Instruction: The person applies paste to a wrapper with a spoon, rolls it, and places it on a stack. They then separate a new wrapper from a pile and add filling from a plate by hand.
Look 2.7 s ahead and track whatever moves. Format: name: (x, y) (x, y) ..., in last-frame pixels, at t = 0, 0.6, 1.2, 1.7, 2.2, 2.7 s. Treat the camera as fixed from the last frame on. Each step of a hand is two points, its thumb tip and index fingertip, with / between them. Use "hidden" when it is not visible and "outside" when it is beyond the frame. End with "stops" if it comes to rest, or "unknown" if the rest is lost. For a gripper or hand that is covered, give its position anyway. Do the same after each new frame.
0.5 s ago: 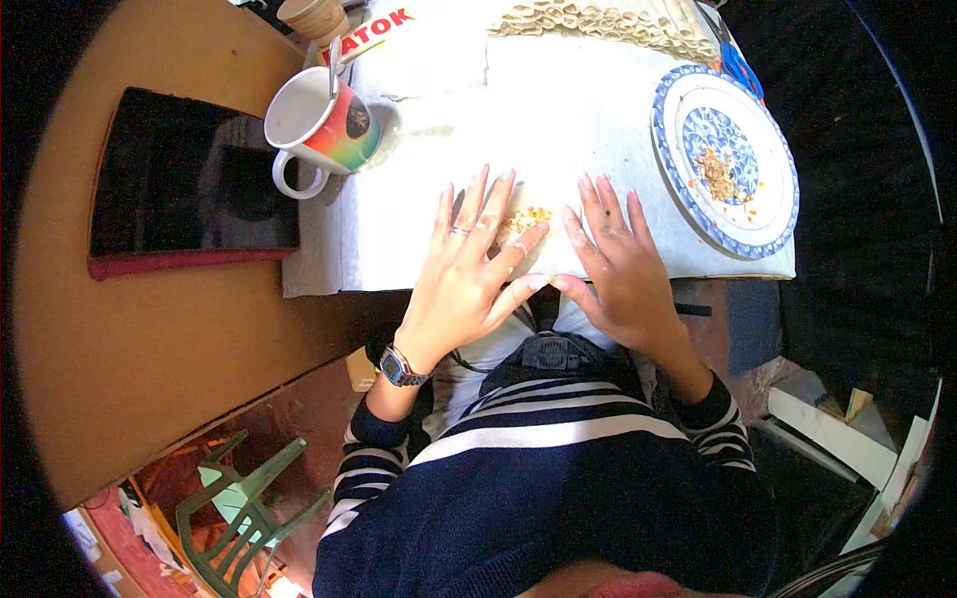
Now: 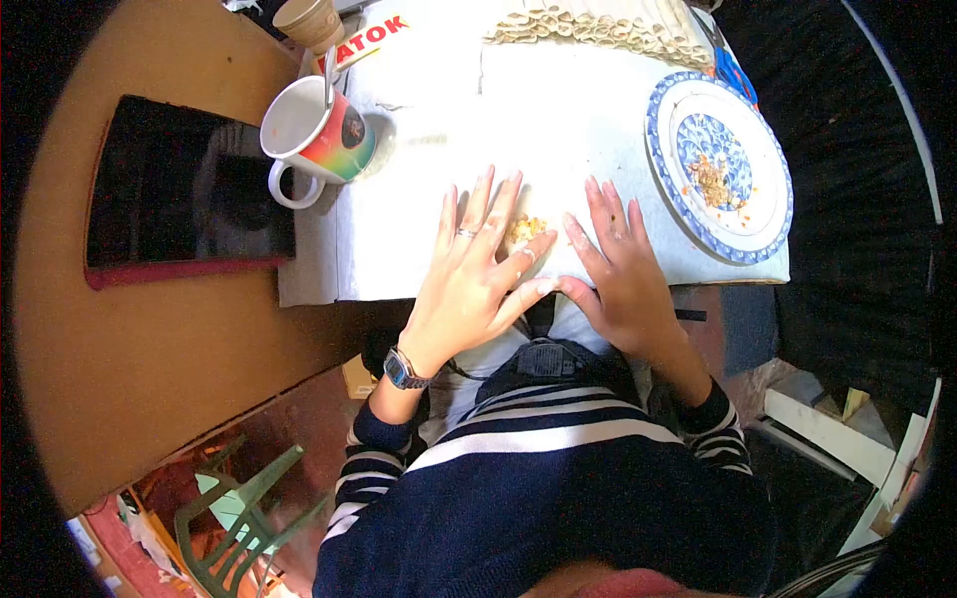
right hand: (556, 286)/(571, 217) (559, 283)/(571, 213) (685, 202)/(699, 177) (701, 191)/(715, 165) (706, 190)/(701, 172) (740, 212)/(733, 194)

